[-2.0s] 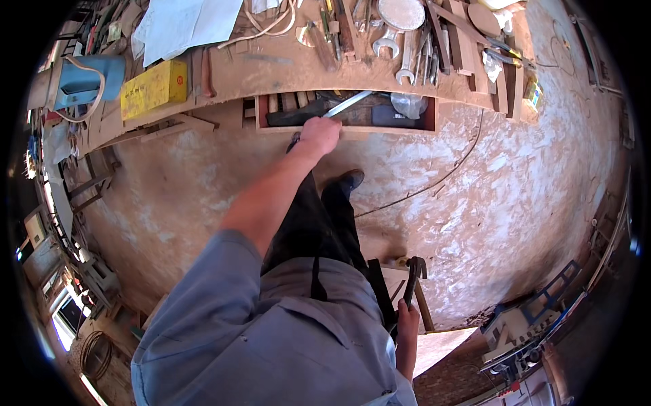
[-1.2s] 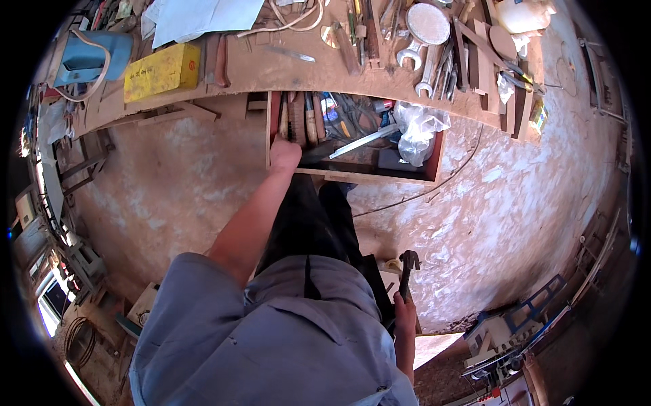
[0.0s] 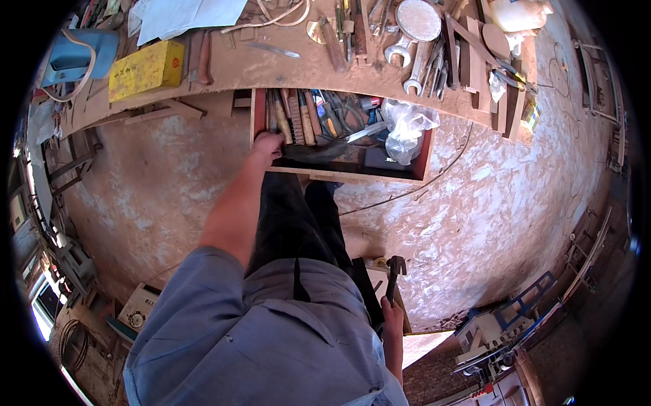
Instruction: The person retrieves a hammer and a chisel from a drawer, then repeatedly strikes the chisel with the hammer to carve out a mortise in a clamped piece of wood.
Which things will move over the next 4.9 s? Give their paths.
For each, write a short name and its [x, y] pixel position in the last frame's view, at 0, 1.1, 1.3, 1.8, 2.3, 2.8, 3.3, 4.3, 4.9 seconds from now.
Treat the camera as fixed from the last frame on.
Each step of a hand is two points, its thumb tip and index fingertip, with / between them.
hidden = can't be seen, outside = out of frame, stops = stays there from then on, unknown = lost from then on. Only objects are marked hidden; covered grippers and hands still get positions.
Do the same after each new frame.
black claw hammer: [391, 286] [397, 281] [397, 280] [411, 273] [412, 207] [499, 256] [464, 273] [443, 238] [174, 174]
wooden-handled chisel: [281, 116] [270, 130] [277, 135] [292, 140] [398, 209] [472, 226] [447, 260] [413, 205] [106, 213]
dark piece of sandpaper: [313, 152] [307, 146] [315, 154] [317, 160] [357, 168] [341, 157] [324, 117] hidden hidden
left hand: [282, 133]/[284, 136] [284, 143]/[287, 147] [293, 152]/[292, 154] [305, 170]/[297, 156] [368, 221]/[369, 194] [341, 187]/[343, 178] [324, 190]/[325, 190] [348, 131]/[352, 133] [178, 197]/[179, 179]
right hand: [384, 295]/[379, 305] [390, 289]/[387, 300] [389, 288]/[386, 298] [393, 283]/[398, 289] [378, 226]/[383, 207] [462, 248]/[469, 229] [433, 273]/[440, 262] [400, 247]/[410, 232] [176, 209]/[176, 187]

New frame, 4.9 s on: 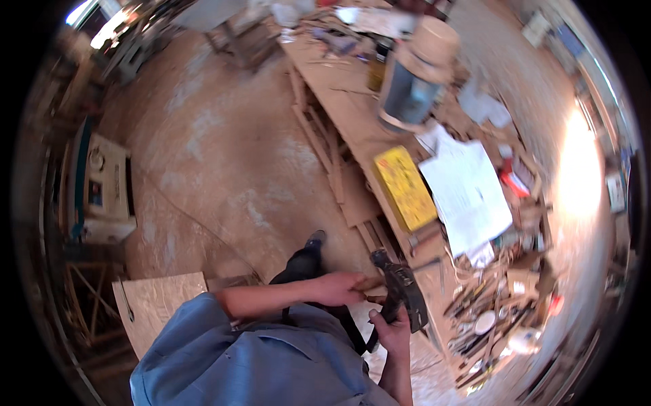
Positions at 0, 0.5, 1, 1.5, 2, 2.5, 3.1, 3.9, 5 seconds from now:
black claw hammer: [393, 302] [313, 173] [248, 95] [189, 70] [166, 53] [171, 30] [196, 11] outside outside
wooden-handled chisel: [374, 283] [204, 186] [126, 127] [116, 128] hidden hidden [162, 31] outside outside
left hand: [361, 296]/[365, 285] [206, 183]/[208, 186] [117, 130]/[125, 129] [118, 126]/[115, 129] [133, 111]/[131, 117] [139, 75]/[138, 80] [164, 30]/[163, 32] outside outside
right hand: [371, 312]/[377, 300] [306, 195]/[318, 195] [247, 100]/[257, 99] [187, 72]/[195, 70] [164, 53]/[169, 54] [168, 31]/[169, 33] [194, 12]/[192, 14] outside outside

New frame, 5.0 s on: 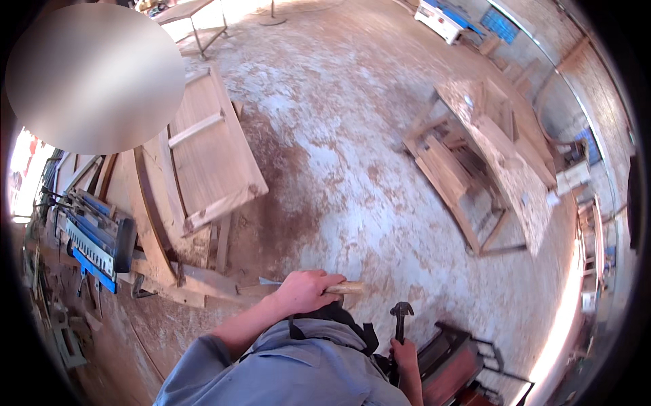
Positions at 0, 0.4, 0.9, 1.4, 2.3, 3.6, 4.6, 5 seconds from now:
black claw hammer: [400, 330] [422, 225] [386, 110] [357, 50] [266, 0] outside outside outside
wooden-handled chisel: [317, 286] [332, 156] [303, 54] [264, 26] [220, 3] outside outside outside
left hand: [336, 298]/[343, 280] [349, 160]/[346, 147] [316, 54]/[312, 49] [269, 26]/[266, 25] [223, 3]/[220, 3] outside outside outside
right hand: [391, 339]/[392, 346] [419, 233]/[423, 242] [401, 165]/[403, 170] [353, 53]/[358, 55] [264, 2]/[268, 1] outside outside outside

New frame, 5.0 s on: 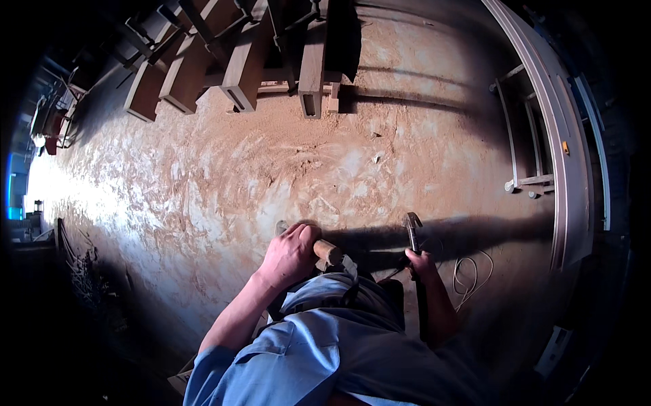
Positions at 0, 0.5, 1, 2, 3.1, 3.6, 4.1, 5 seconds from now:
black claw hammer: [414, 244] [342, 304] [277, 306] [267, 280] [267, 271] stops
wooden-handled chisel: [307, 244] [303, 186] [297, 202] [304, 177] [304, 163] stops
left hand: [316, 249]/[316, 236] [309, 200]/[317, 196] [296, 222]/[305, 216] [301, 189]/[315, 188] [304, 180]/[308, 178] [305, 179]/[308, 175] [299, 177]/[311, 179] [300, 176]/[307, 176]
right hand: [406, 251]/[410, 263] [336, 302]/[334, 314] [272, 302]/[264, 309] [260, 275]/[254, 281] [260, 268]/[253, 273] stops

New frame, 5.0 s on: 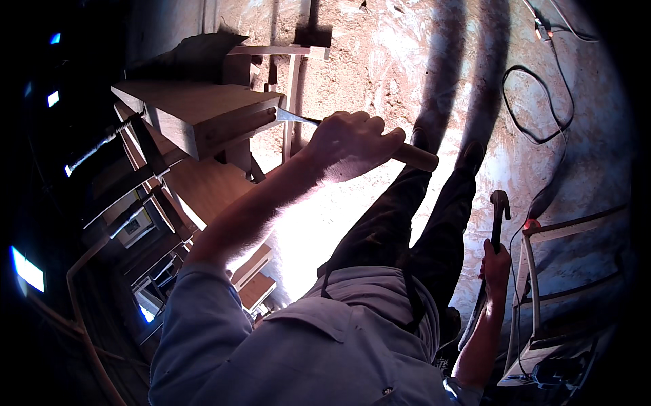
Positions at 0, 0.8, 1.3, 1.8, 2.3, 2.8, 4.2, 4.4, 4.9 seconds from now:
black claw hammer: [496, 232] [497, 229] [509, 229] [454, 213] [450, 210] [454, 213] [499, 223] [519, 234] [521, 223]
wooden-handled chisel: [358, 138] [359, 140] [360, 139] [362, 139] [362, 138] [360, 136] [360, 149] [372, 185] [196, 174]
left hand: [385, 148]/[388, 138] [386, 147]/[387, 138] [385, 147]/[382, 140] [387, 146]/[385, 138] [386, 145]/[385, 137] [383, 145]/[382, 137] [391, 168]/[396, 157] [407, 193]/[397, 177] [220, 162]/[204, 138]
right hand: [487, 240]/[486, 252] [486, 237]/[486, 249] [497, 230]/[486, 220] [440, 221]/[428, 218] [430, 214]/[426, 215] [430, 212]/[429, 216] [479, 216]/[472, 222] [500, 224]/[497, 231] [502, 216]/[499, 223]

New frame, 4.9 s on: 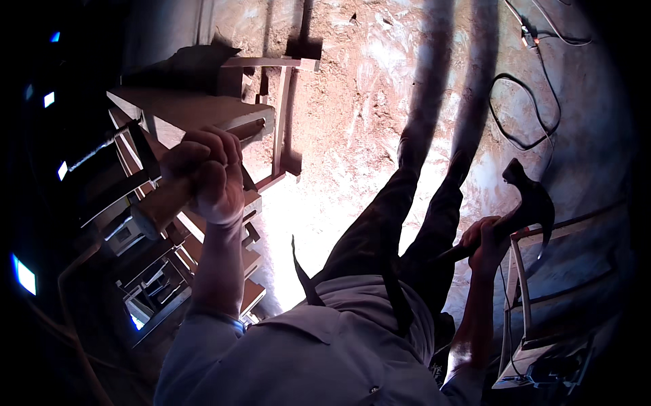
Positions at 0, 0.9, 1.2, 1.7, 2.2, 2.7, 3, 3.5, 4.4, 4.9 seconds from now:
black claw hammer: [503, 225] [290, 256] [225, 294] [215, 310] [211, 276] [193, 347] [187, 345] [235, 293] [418, 291] [501, 261]
wooden-handled chisel: [193, 178] [211, 185] [216, 185] [210, 188] [215, 172] [201, 185] [199, 185] [216, 172] [320, 206] [343, 187]
left hand: [215, 168]/[201, 146] [246, 167]/[239, 161] [251, 157]/[235, 161] [243, 159]/[229, 159] [239, 152]/[222, 153] [236, 156]/[218, 159] [235, 153]/[218, 157] [247, 163]/[239, 153] [346, 216]/[346, 203] [364, 193]/[368, 179]
right hand: [484, 219]/[481, 226] [330, 313]/[337, 277] [265, 336]/[292, 309] [256, 329]/[277, 304] [242, 314]/[279, 293] [241, 359]/[256, 332] [230, 357]/[249, 328] [267, 332]/[301, 307] [405, 324]/[417, 301] [484, 283]/[482, 278]

